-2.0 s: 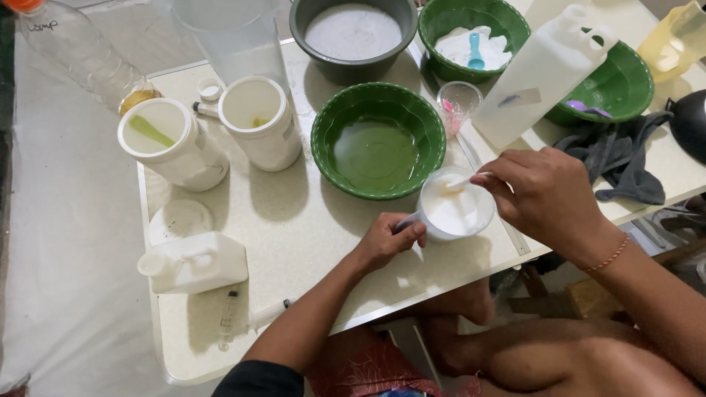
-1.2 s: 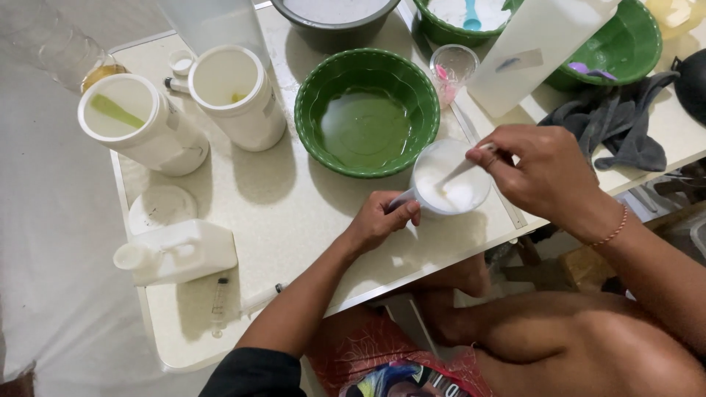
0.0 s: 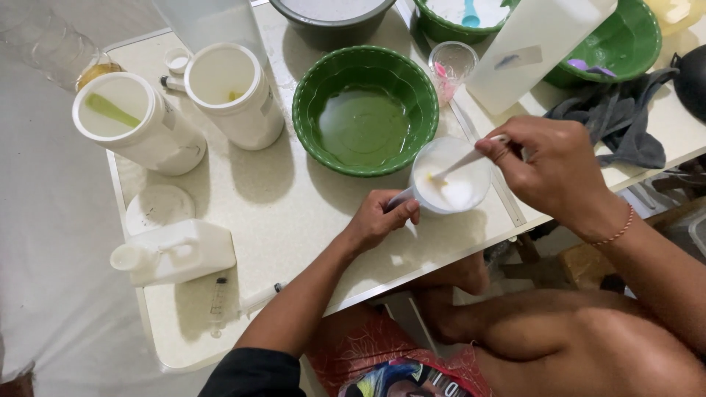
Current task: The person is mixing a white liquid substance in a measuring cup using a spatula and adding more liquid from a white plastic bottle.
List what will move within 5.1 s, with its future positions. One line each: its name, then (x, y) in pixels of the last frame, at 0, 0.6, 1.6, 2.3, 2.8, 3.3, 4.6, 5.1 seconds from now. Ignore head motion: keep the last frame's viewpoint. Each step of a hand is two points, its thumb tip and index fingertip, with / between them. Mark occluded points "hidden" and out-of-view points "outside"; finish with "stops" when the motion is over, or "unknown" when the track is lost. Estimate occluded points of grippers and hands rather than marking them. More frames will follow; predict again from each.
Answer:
white spatula with yellow blade: (462, 162) (454, 159) (452, 175) (475, 150) stops
tall white plastic jerrycan with label: (536, 50) (536, 50) (536, 50) (536, 50) (592, 59) (567, 193) (536, 194) (540, 198)
left hand: (416, 204)/(415, 225) (417, 204)/(415, 224) (416, 204)/(415, 224) (415, 208)/(415, 227) (413, 210)/(413, 226) (421, 218)/(414, 227) (420, 220)/(398, 231) (421, 221)/(403, 232)
right hand: (479, 146)/(482, 150) (471, 144)/(482, 150) (460, 165)/(462, 168) (531, 48)/(588, 25) (603, 70)/(647, 79) (568, 251)/(571, 185) (558, 248)/(555, 180) (559, 250)/(558, 179)

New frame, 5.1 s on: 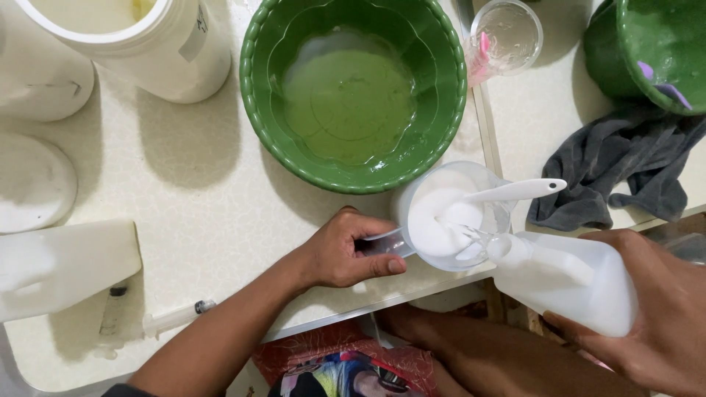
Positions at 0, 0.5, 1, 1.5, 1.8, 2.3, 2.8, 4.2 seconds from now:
white spatula with yellow blade: (512, 192) (512, 192) (512, 192) (512, 192) (512, 192) (512, 192) (512, 192) (414, 215)
tall white plastic jerrycan with label: (566, 279) (562, 282) (599, 288) outside outside outside (699, 243) (699, 243)
clear plastic measuring cup: (453, 216) (453, 216) (445, 211) (419, 215) (433, 207) (434, 213) (394, 263) (392, 264)
left hand: (407, 268)/(379, 267) (406, 266)/(375, 266) (393, 255)/(390, 255) (373, 246)/(364, 253) (384, 249)/(367, 209) (384, 256)/(373, 223) (369, 305)/(342, 292) (272, 312)/(197, 311)
right hand: (556, 323)/(583, 237) (557, 322)/(578, 241) (561, 292)/(621, 222) (618, 79)/outside (628, 34)/outside (624, 26)/outside (654, 44)/outside (440, 218)/(429, 219)

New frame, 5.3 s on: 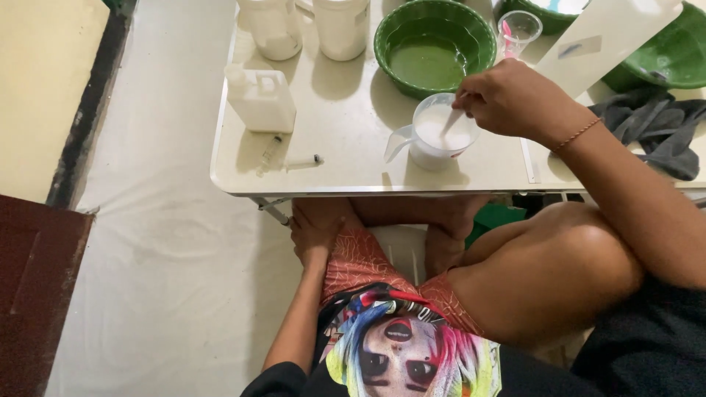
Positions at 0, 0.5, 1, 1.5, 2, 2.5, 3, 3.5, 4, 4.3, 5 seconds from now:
white spatula with yellow blade: (452, 120) (446, 109) (466, 113) (454, 113) (466, 109) (456, 110) (472, 111) (456, 106) (473, 111) (477, 113) (462, 111)
right hand: (461, 100)/(457, 106) (464, 84)/(468, 88) (484, 87)/(477, 100) (466, 88)/(467, 95) (483, 83)/(472, 92) (465, 86)/(461, 93) (485, 86)/(476, 94) (470, 78)/(465, 86) (484, 88)/(475, 92) (492, 87)/(482, 101) (473, 92)/(469, 96)

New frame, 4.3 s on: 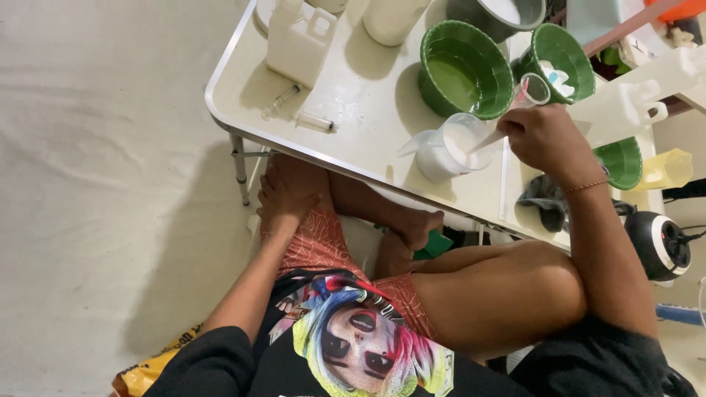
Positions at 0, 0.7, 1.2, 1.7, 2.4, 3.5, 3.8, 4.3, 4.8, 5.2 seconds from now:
white spatula with yellow blade: (488, 141) (479, 135) (487, 135) (474, 123) (479, 125) (472, 138) (470, 137) (479, 130) (498, 121) (471, 140)
right hand: (512, 124)/(498, 133) (498, 121)/(492, 123) (508, 123)/(496, 129) (501, 108)/(493, 108) (515, 111)/(507, 122) (493, 122)/(483, 124) (490, 123)/(482, 123) (509, 115)/(502, 118) (541, 102)/(538, 107) (476, 139)/(477, 134)

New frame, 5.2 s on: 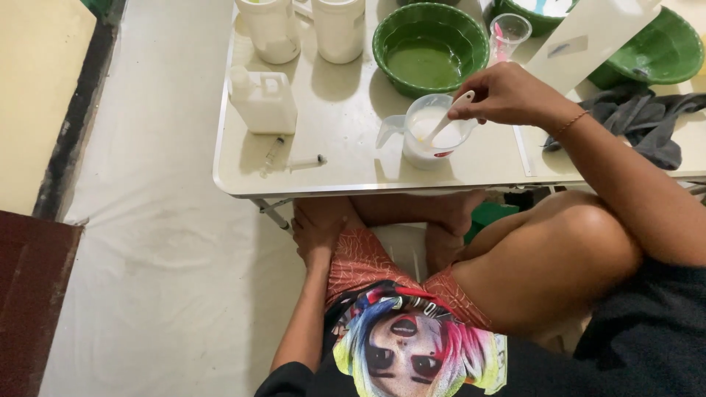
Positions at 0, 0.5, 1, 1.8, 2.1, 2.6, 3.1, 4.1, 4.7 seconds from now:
white spatula with yellow blade: (448, 118) (454, 111) (457, 106) (440, 111) (433, 108) (439, 111) (439, 118) (443, 117) (442, 110)
left hand: (347, 217)/(293, 207) (347, 217)/(295, 209) (347, 217)/(295, 209) (412, 177)/(366, 128) (399, 145)/(380, 118) (397, 135)/(401, 137) (395, 135)/(401, 140) (397, 142)/(398, 148) (397, 137)/(402, 143)
right hand: (450, 116)/(453, 109) (458, 112)/(472, 109) (463, 108)/(478, 102) (442, 103)/(436, 97) (434, 99)/(434, 95) (441, 108)/(438, 106) (442, 113)/(439, 111) (441, 95)/(446, 97) (443, 100)/(441, 96)

